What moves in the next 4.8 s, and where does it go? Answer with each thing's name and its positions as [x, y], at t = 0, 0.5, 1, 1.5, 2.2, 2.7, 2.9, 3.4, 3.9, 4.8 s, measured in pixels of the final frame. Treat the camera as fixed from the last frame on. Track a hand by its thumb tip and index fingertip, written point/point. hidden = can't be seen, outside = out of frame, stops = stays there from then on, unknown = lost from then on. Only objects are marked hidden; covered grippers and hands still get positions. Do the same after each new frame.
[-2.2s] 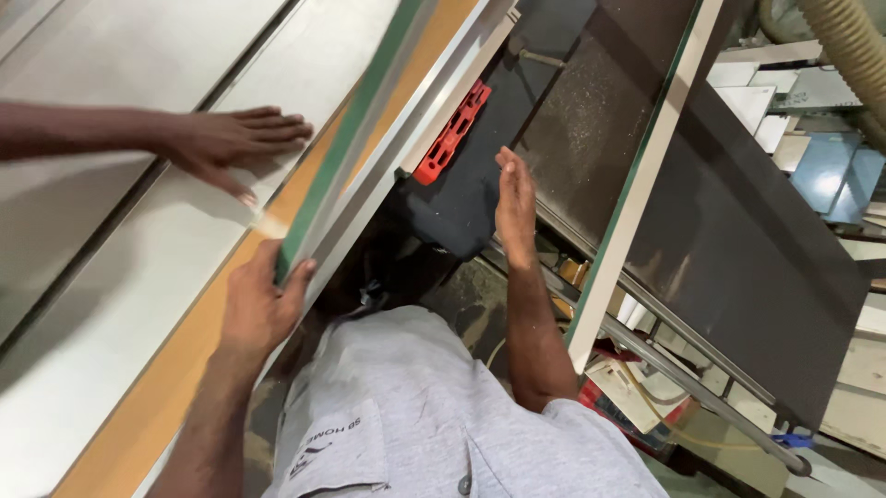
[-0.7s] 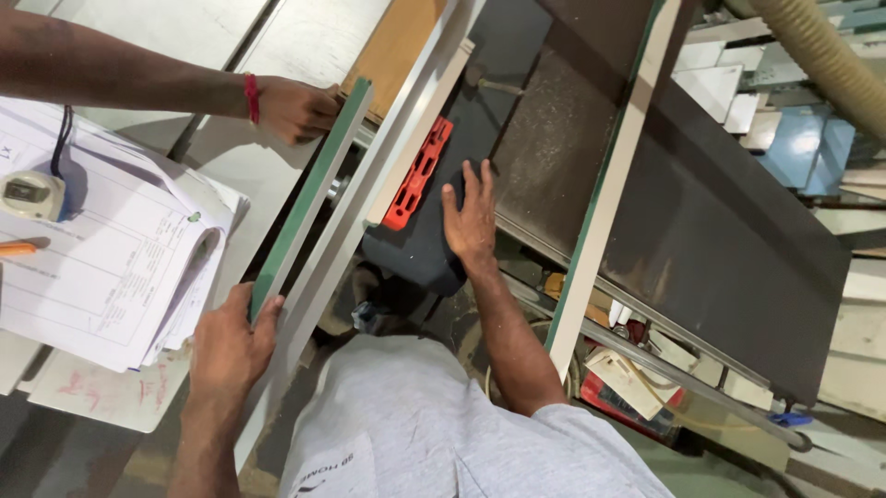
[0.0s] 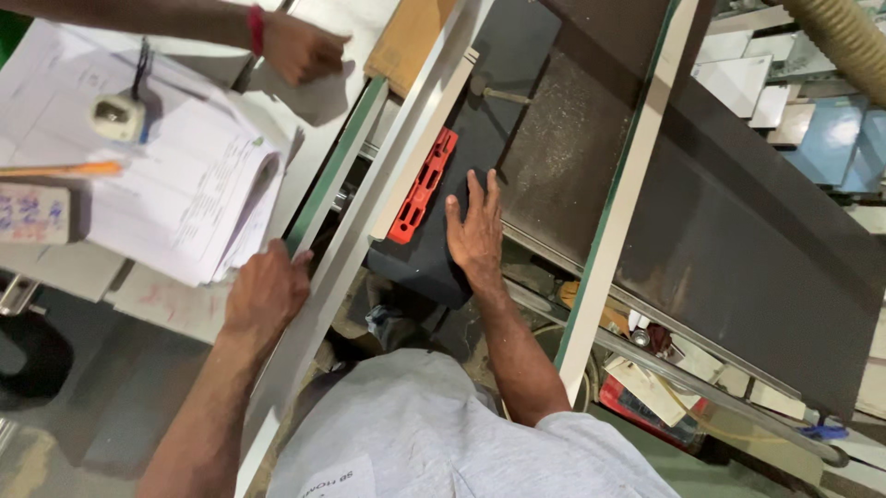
short green and white push stick: [336, 169] [376, 78] [420, 11] [396, 67] [347, 243] [440, 260] [414, 264] [408, 270] [408, 270] [432, 262]
long orange laminated strip: [413, 39] outside outside [816, 330] stops
left hand: [303, 252]/[279, 268] [351, 159]/[326, 170] [393, 79]/[373, 86] [358, 162]/[335, 169] [315, 353]/[296, 339] [408, 361]/[385, 348] [397, 363]/[376, 352] [390, 369]/[370, 354] [395, 369]/[374, 357] [414, 365]/[386, 346]
right hand: [450, 198]/[473, 173] [445, 197]/[469, 170] [442, 202]/[467, 177] [441, 211]/[467, 184] [442, 265]/[446, 236] [441, 273]/[425, 241] [421, 270]/[400, 240] [419, 278]/[393, 249] [418, 279]/[393, 252] [432, 273]/[405, 249]

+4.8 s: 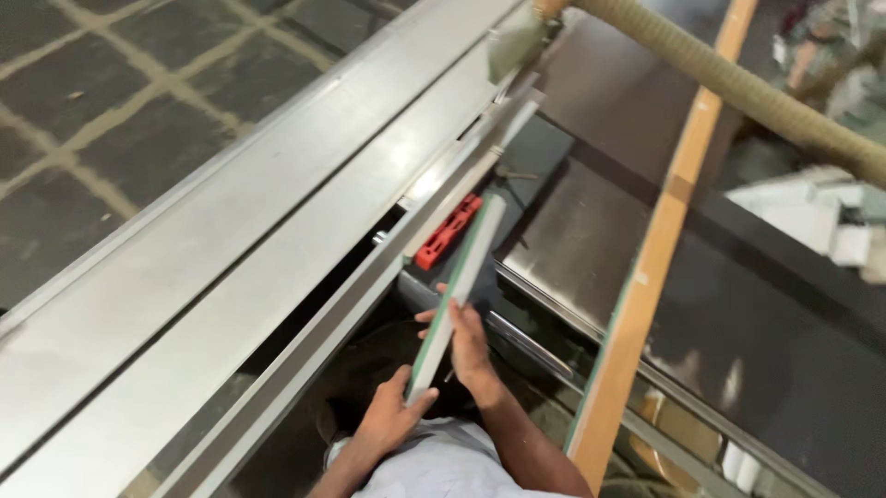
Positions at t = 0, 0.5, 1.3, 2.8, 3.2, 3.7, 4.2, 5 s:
short green and white push stick: [455, 297] [462, 296] [465, 292] [477, 295] [469, 290] [465, 289] [470, 285] [461, 283]
left hand: [433, 390]/[412, 374] [438, 391]/[421, 382] stops
right hand: [452, 301]/[436, 288] [462, 297]/[445, 284] [467, 296]/[448, 282] [482, 297]/[458, 281] [472, 293]/[448, 281] [470, 291]/[447, 279] [475, 288]/[453, 276] [465, 285]/[443, 275]

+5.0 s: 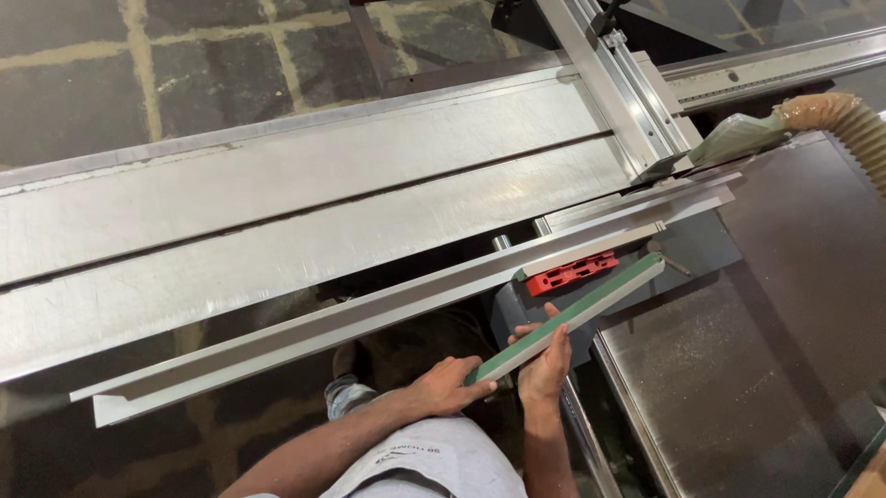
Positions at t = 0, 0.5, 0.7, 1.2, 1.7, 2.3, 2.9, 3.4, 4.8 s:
short green and white push stick: [565, 321] [570, 337] [571, 341] [560, 337] [551, 333] [548, 335] [561, 335] [586, 323] [540, 253]
long green board: hidden [278, 195] [278, 195] [343, 279] [355, 277] [423, 257] [508, 245] [579, 212] [519, 245]
left hand: [494, 387]/[479, 381] [480, 383]/[474, 360] [458, 368]/[456, 343] [313, 275]/[300, 263] [360, 311]/[337, 283] [428, 269]/[412, 263] [492, 260]/[492, 254] [543, 233]/[543, 225] [456, 312]/[448, 297]
right hand: [569, 326]/[548, 303] [585, 334]/[562, 307] [586, 344]/[562, 318] [573, 338]/[549, 317] [562, 333]/[542, 314] [561, 336]/[543, 318] [576, 333]/[557, 316] [599, 319]/[578, 305] [609, 321]/[604, 312]

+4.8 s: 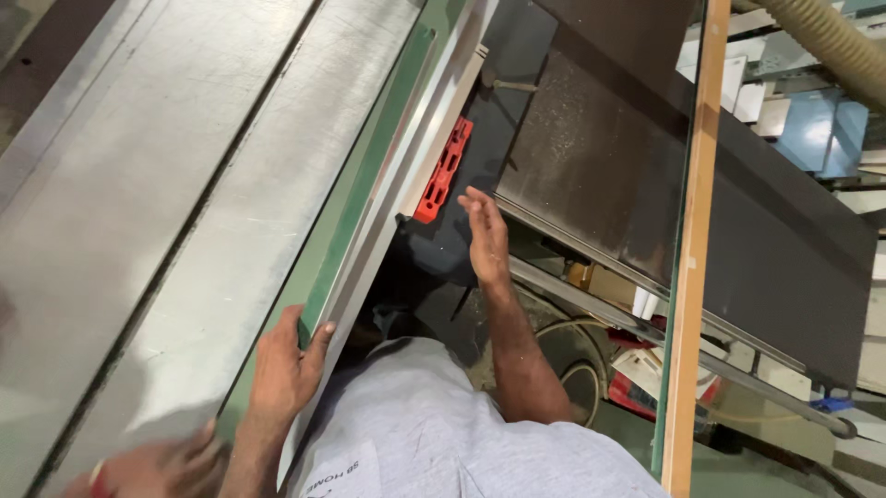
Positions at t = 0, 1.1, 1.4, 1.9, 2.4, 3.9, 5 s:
short green and white push stick: [367, 190] [328, 241] [342, 194] [389, 110] [441, 15] [421, 294] [497, 272]
long green board: [332, 235] [406, 69] [405, 58] outside outside hidden hidden
left hand: [329, 324]/[308, 309] [281, 332]/[262, 302] [301, 275]/[285, 251] [361, 188]/[345, 179] [416, 87]/[397, 86] [388, 387]/[366, 358] [451, 387]/[433, 357]
right hand: [477, 204]/[468, 189] [453, 206]/[462, 190] [451, 206]/[462, 190] [450, 199]/[464, 184] [449, 202]/[465, 185] [501, 220]/[502, 205] [509, 241]/[492, 216]

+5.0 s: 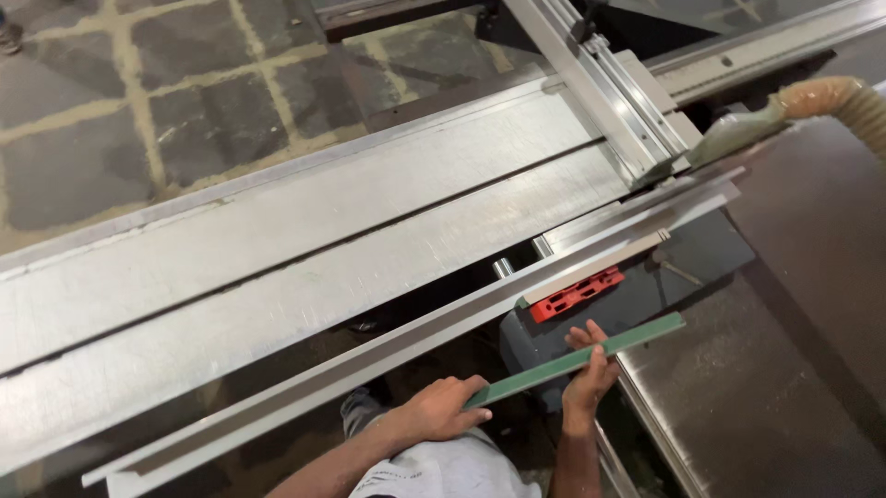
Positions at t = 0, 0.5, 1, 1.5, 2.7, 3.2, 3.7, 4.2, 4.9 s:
short green and white push stick: [576, 361] [564, 365] [574, 358] [574, 356] [573, 357] [569, 357] [571, 359] [542, 371] [568, 382]
long board with pinkish and wood-grain faces: hidden hidden hidden hidden hidden [155, 234] [155, 234] [155, 234] [312, 284]
left hand: [487, 419]/[485, 391] [484, 420]/[470, 401] [492, 414]/[481, 396] [492, 414]/[481, 394] [491, 410]/[481, 392] [493, 416]/[478, 400] [489, 419]/[480, 403] [461, 407]/[461, 380] [318, 294]/[295, 263]
right hand: [598, 349]/[593, 326] [584, 350]/[581, 328] [583, 344]/[582, 323] [587, 343]/[585, 322] [583, 347]/[585, 324] [577, 345]/[580, 322] [583, 347]/[585, 322] [553, 356]/[561, 334] [598, 360]/[589, 346]

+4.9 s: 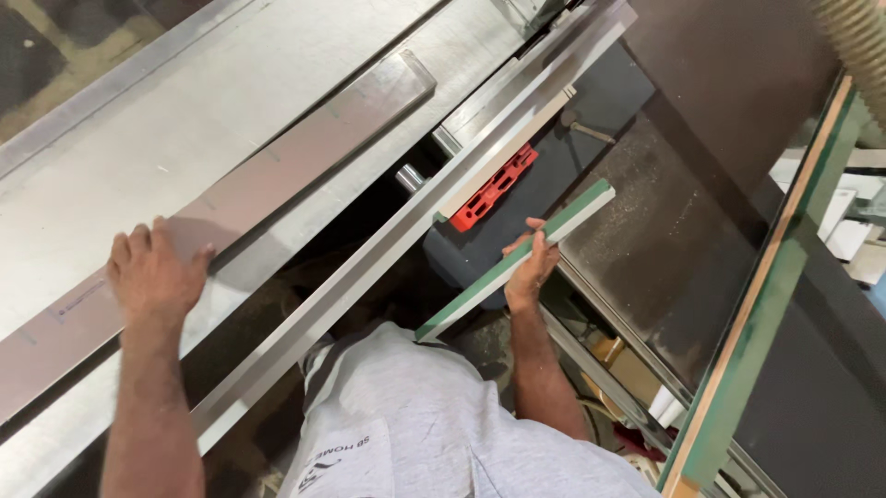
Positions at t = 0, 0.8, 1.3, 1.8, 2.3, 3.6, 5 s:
short green and white push stick: [515, 261] [514, 258] [512, 262] [509, 261] [513, 255] [463, 190] [426, 216]
long board with pinkish and wood-grain faces: [194, 242] [309, 230] [350, 227] [376, 198] [448, 133] [308, 260] [308, 260]
left hand: [208, 251]/[158, 222] [324, 226]/[287, 226] [368, 200]/[344, 212] [387, 182]/[369, 190] [416, 139]/[416, 143] [386, 306]/[370, 291] [350, 297]/[340, 279]
right hand: [540, 233]/[529, 221] [536, 232]/[525, 220] [534, 232]/[523, 219] [531, 233]/[520, 218] [531, 226]/[521, 213] [535, 211]/[541, 189] [515, 221]/[533, 207]

